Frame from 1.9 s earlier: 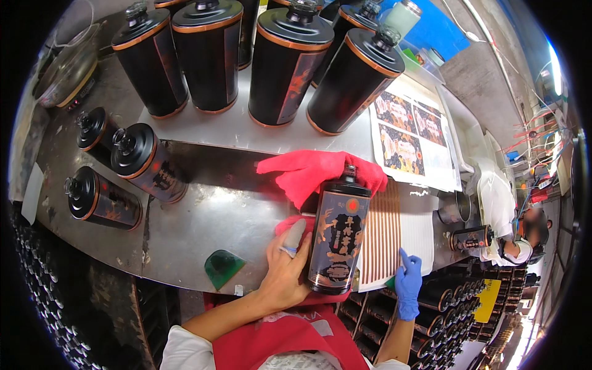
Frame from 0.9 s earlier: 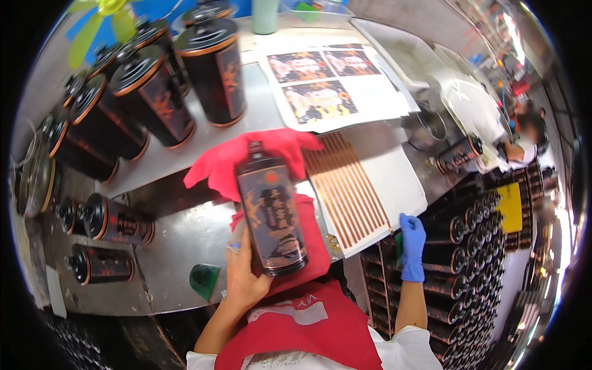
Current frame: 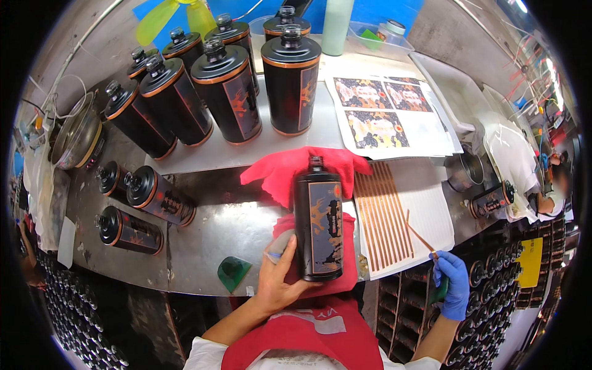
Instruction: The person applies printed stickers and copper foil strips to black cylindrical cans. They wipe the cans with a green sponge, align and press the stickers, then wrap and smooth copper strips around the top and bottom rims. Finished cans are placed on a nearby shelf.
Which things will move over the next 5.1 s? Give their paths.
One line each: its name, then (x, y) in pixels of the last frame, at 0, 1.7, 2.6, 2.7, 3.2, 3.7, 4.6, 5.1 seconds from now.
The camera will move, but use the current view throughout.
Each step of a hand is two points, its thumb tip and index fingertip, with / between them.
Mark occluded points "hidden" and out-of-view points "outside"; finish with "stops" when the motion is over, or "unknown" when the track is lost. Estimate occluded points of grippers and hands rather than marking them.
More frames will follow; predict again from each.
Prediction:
black cylindrical bottle: (319, 224) (318, 219) (317, 221) (317, 222) (315, 216) (310, 219) (308, 229) (310, 228)
green plastic scraper: (440, 290) (423, 210) (417, 210) (415, 209) (406, 203) (389, 211) (356, 218) (360, 218)
copper foil strip: (418, 236) (352, 181) (346, 185) (347, 186) (338, 187) (325, 188) (312, 186) (313, 186)
left hand: (314, 277)/(293, 238) (302, 184)/(297, 182) (297, 182)/(287, 186) (295, 182)/(286, 186) (344, 287)/(346, 251) (336, 290)/(336, 252) (328, 286)/(327, 254) (320, 290)/(307, 244)
right hand: (439, 261)/(432, 257) (412, 181)/(415, 181) (406, 183)/(408, 185) (404, 183)/(406, 184) (390, 181)/(391, 184) (370, 186)/(368, 186) (333, 184)/(338, 183) (338, 183)/(340, 185)

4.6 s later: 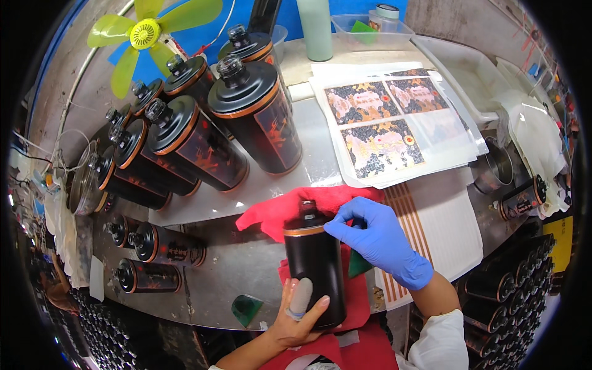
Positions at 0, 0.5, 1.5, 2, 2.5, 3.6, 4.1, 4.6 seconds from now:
green plastic scraper: (358, 264) (363, 263) (385, 258) (351, 232) (356, 233) (349, 242) (411, 275) (435, 304)
copper foil strip: (308, 231) (309, 230) (315, 228) (308, 228) (312, 223) (307, 222) (303, 219) (306, 217)
left hand: (337, 324)/(331, 298) (326, 331)/(307, 292) (309, 225)/(271, 188) (363, 307)/(301, 248) (329, 327)/(285, 267) (317, 323)/(284, 283) (321, 311)/(292, 278) (321, 310)/(296, 278)
right hand: (330, 229)/(337, 225) (336, 226)/(341, 225) (390, 227)/(376, 237) (355, 226)/(360, 197) (359, 224)/(363, 205) (351, 229)/(353, 212) (417, 254)/(415, 253) (437, 284)/(439, 280)

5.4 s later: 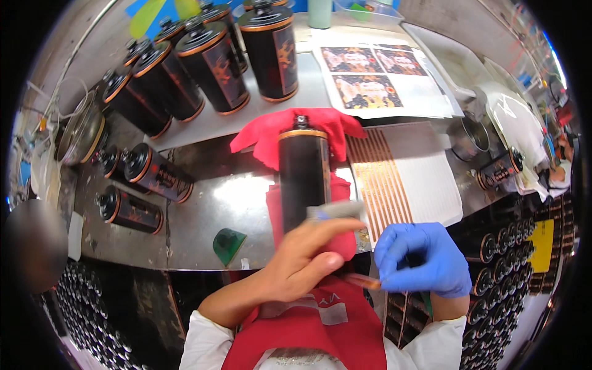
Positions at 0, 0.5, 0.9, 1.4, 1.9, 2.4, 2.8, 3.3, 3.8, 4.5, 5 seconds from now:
black cylindrical bottle: (304, 178) (304, 178) (304, 178) (304, 178) (313, 178) (319, 181) (309, 185) (315, 176) (318, 171) (310, 179) (316, 180)
green plastic scraper: (426, 302) (425, 264) (417, 250) (417, 247) (418, 247) (413, 248) (399, 257) (386, 257) (369, 266) (364, 266) (375, 237)
copper foil strip: (363, 280) (344, 249) (353, 234) (351, 238) (355, 230) (348, 236) (337, 239) (339, 236) (329, 232) (317, 238) (321, 236)
left hand: (342, 261)/(351, 234) (288, 262)/(288, 260) (303, 250)/(295, 251) (294, 243)/(281, 229) (316, 245)/(290, 224) (312, 250)/(285, 214) (305, 256)/(276, 201) (321, 242)/(320, 203) (327, 252)/(309, 195) (307, 250)/(269, 196) (315, 245)/(285, 191)
right hand: (385, 285)/(387, 274) (406, 238)/(406, 238) (400, 223)/(400, 225) (402, 220)/(403, 223) (402, 221)/(402, 223) (398, 221)/(401, 222) (377, 231)/(384, 231) (361, 236)/(370, 235) (338, 242)/(343, 241) (337, 239)/(342, 239) (377, 225)/(374, 211)

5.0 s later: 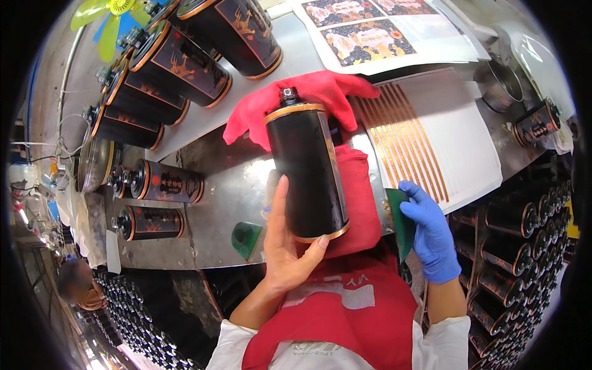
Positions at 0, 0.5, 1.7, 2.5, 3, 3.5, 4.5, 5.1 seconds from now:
black cylindrical bottle: (307, 169) (309, 163) (300, 166) (299, 171) (320, 170) (300, 165) (188, 172) (188, 172)
black cylindrical bottle: hidden hidden hidden hidden hidden hidden (153, 311) (295, 200)
green plastic scraper: (400, 220) (377, 243) (344, 253) (368, 233) (346, 104) (293, 108) (340, 217) (420, 120)
copper foil strip: (295, 109) (299, 105) (294, 107) (291, 110) (305, 115) (293, 111) (180, 174) (180, 174)
copper foil strip: (324, 237) (343, 226) (324, 232) (312, 243) (346, 236) (340, 217) (237, 187) (237, 187)
left hand: (327, 238)/(286, 180) (340, 237)/(323, 176) (317, 239)/(297, 192) (325, 233)/(276, 183) (329, 227)/(269, 180) (277, 227)/(228, 201) (141, 312)/(140, 312) (290, 127)/(289, 119)
right hand: (402, 207)/(398, 187) (379, 237)/(385, 219) (352, 250)/(358, 227) (373, 225)/(378, 208) (302, 76)/(310, 75) (242, 104)/(254, 98) (295, 177)/(295, 167) (421, 79)/(413, 64)

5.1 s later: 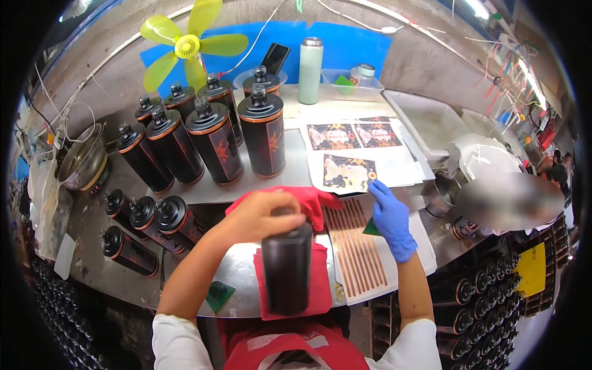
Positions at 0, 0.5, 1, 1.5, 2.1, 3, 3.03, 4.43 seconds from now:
black cylindrical bottle: (287, 264) (296, 249) (295, 247) (288, 236) (288, 236) (288, 236) (288, 236) (293, 241)
green plastic scraper: (373, 227) (374, 224) (397, 257) (343, 283) (333, 254) (340, 263) (342, 274) hidden
printed decorative sticker: (350, 173) (360, 176) (369, 216) (300, 279) (299, 255) stops
left hand: (296, 219)/(293, 215) (305, 267)/(282, 234) (302, 268)/(263, 227) (284, 274)/(282, 255) (271, 225)/(273, 225) (271, 242)/(274, 247) (275, 252)/(276, 254) (292, 293)/(267, 251)
right hand: (379, 198)/(375, 187) (379, 192)/(379, 198) (395, 220)/(396, 211) (320, 253)/(320, 245) (317, 226)/(323, 216) (325, 234)/(326, 228) (325, 244)/(325, 238) (308, 304)/(334, 257)

